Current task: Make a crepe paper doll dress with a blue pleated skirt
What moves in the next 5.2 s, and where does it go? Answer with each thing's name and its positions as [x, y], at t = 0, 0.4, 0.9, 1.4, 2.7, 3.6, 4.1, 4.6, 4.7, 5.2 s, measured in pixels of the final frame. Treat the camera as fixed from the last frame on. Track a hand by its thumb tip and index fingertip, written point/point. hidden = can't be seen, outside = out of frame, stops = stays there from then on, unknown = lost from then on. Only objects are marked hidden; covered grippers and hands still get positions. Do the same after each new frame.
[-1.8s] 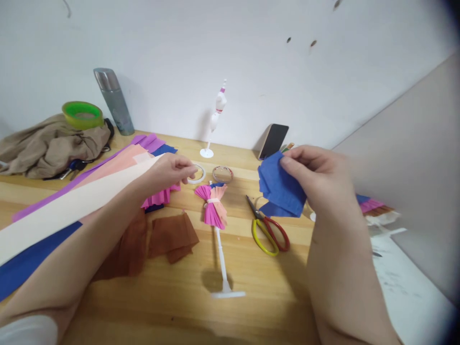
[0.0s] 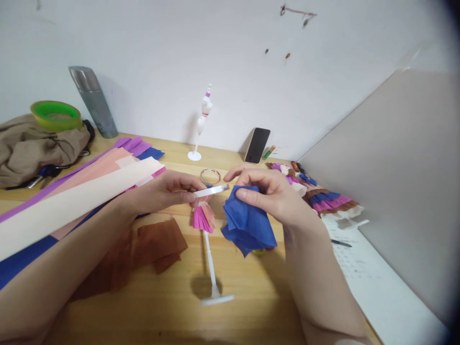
blue crepe paper piece: [248, 222] [243, 221] [237, 222] [233, 224] [212, 225] [204, 223] [206, 224] [208, 222] [208, 223] [216, 216]
thin white tape roll: [211, 191] [210, 195] [206, 198] [201, 201] [195, 184] [189, 183] [192, 183] [194, 183] [193, 183] [202, 178]
left hand: [206, 199]/[207, 204] [200, 201]/[205, 204] [196, 205]/[203, 206] [187, 211]/[200, 212] [190, 193]/[183, 203] [182, 190]/[174, 200] [187, 194]/[178, 203] [191, 194]/[185, 207] [191, 194]/[185, 208] [207, 191]/[201, 181]
right hand: [233, 194]/[242, 200] [228, 197]/[242, 202] [220, 199]/[233, 200] [216, 203]/[230, 205] [203, 198]/[209, 206] [200, 203]/[208, 200] [202, 199]/[203, 202] [204, 197]/[209, 199] [204, 197]/[210, 200] [210, 191]/[205, 191]

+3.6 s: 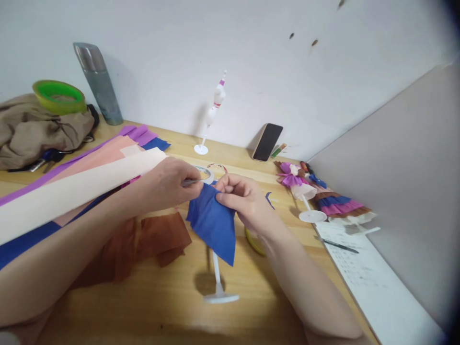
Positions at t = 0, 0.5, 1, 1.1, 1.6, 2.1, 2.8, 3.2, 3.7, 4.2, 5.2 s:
blue crepe paper piece: [213, 219] [216, 221] [218, 219] [218, 220] [227, 213] [237, 200] [236, 201] [221, 214] [223, 216] [218, 210] [222, 214]
thin white tape roll: [199, 176] [202, 176] [205, 176] [204, 176] [214, 172] [227, 158] [224, 159] [211, 178] [204, 170] [204, 169] [203, 166]
left hand: [191, 184]/[182, 194] [196, 187]/[187, 197] [201, 189]/[194, 202] [201, 189]/[193, 202] [220, 186]/[212, 175] [220, 196]/[214, 211] [190, 183]/[179, 193] [219, 188]/[215, 185] [212, 188]/[197, 201] [206, 181]/[201, 193] [206, 179]/[198, 193]
right hand: [211, 198]/[219, 196] [213, 194]/[213, 197] [215, 192]/[219, 195] [214, 192]/[221, 196] [221, 186]/[215, 186] [238, 171]/[233, 171] [239, 172]/[236, 174] [219, 187]/[214, 188] [216, 187]/[218, 177] [217, 191]/[226, 192] [217, 189]/[213, 195]

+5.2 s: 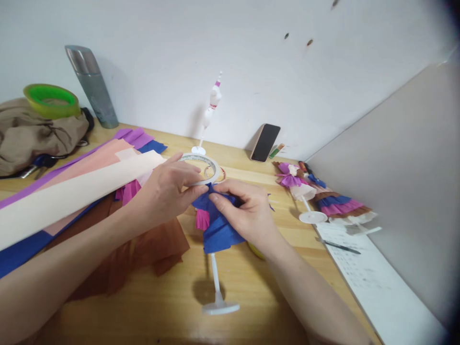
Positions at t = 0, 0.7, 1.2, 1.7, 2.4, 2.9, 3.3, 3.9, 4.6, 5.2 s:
right hand: [214, 194]/[210, 200] [216, 193]/[209, 195] [216, 189]/[224, 197] [212, 189]/[229, 198] [215, 193]/[222, 198] [211, 192]/[215, 195] [211, 192]/[212, 194] [214, 191]/[216, 194] [214, 189]/[214, 191] [213, 189]/[225, 195]

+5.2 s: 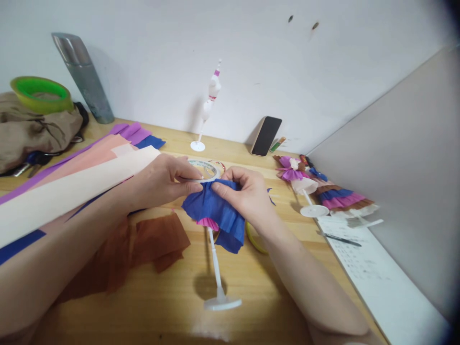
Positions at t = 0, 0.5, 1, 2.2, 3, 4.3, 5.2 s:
blue crepe paper piece: [217, 210] [222, 209] [222, 208] [218, 208] [222, 216] [219, 223] [218, 204]
thin white tape roll: [200, 171] [204, 173] [204, 173] [205, 173] [202, 185] [200, 169] [204, 171]
left hand: [202, 186]/[195, 193] [202, 187]/[205, 189] [201, 187]/[203, 191] [202, 189]/[207, 190] [180, 211]/[201, 188] [212, 185]/[199, 196] [202, 178]/[194, 188]
right hand: [213, 184]/[225, 190] [215, 182]/[227, 188] [221, 182]/[228, 187] [217, 184]/[228, 189] [213, 192]/[214, 195] [213, 202]/[205, 160] [234, 196]/[226, 194]

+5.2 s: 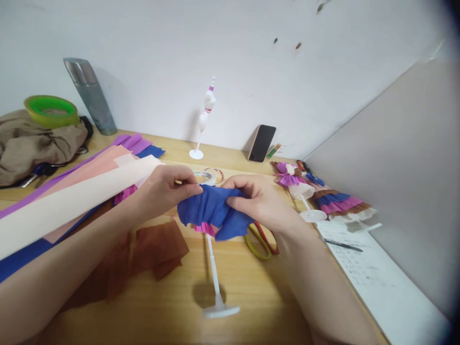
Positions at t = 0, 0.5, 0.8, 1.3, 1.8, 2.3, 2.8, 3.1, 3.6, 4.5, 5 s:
blue crepe paper piece: [214, 210] [212, 213] [213, 218] [212, 221] [213, 222] [212, 218] [217, 216] [209, 218] [220, 222] [217, 222] [210, 218]
left hand: [198, 186]/[191, 195] [200, 189]/[193, 197] [202, 192]/[192, 199] [204, 193]/[194, 202] [205, 194]/[195, 204] [202, 194]/[194, 200] [200, 193]/[191, 199] [203, 196]/[194, 203] [208, 191]/[195, 199] [203, 190]/[191, 201] [204, 191]/[193, 200]
right hand: [229, 202]/[222, 201] [216, 201]/[215, 203] [210, 198]/[211, 199] [210, 199]/[218, 200] [208, 198]/[222, 199] [211, 195]/[227, 198] [221, 201]/[229, 203] [215, 202]/[223, 205] [213, 195]/[218, 199] [212, 197]/[210, 200] [213, 195]/[220, 197]

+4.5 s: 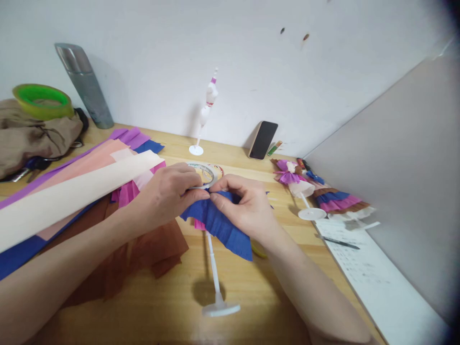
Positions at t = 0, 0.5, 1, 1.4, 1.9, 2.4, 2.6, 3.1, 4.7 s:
blue crepe paper piece: [218, 220] [212, 216] [213, 216] [213, 216] [214, 218] [210, 221] [210, 218] [213, 212] [227, 226]
thin white tape roll: [198, 176] [201, 176] [202, 178] [203, 178] [200, 185] [197, 188] [193, 187] [198, 180] [203, 179]
left hand: [205, 188]/[192, 198] [206, 188]/[194, 198] [208, 190]/[195, 200] [206, 191]/[194, 201] [203, 193]/[197, 197] [208, 192]/[194, 206] [203, 196]/[192, 211] [199, 190]/[191, 202] [206, 193]/[196, 205]
right hand: [214, 194]/[212, 197] [215, 192]/[222, 194] [215, 191]/[223, 195] [214, 191]/[223, 196] [213, 197]/[213, 190] [209, 199]/[208, 199] [209, 202]/[204, 195] [217, 196]/[214, 182] [214, 201]/[214, 209]

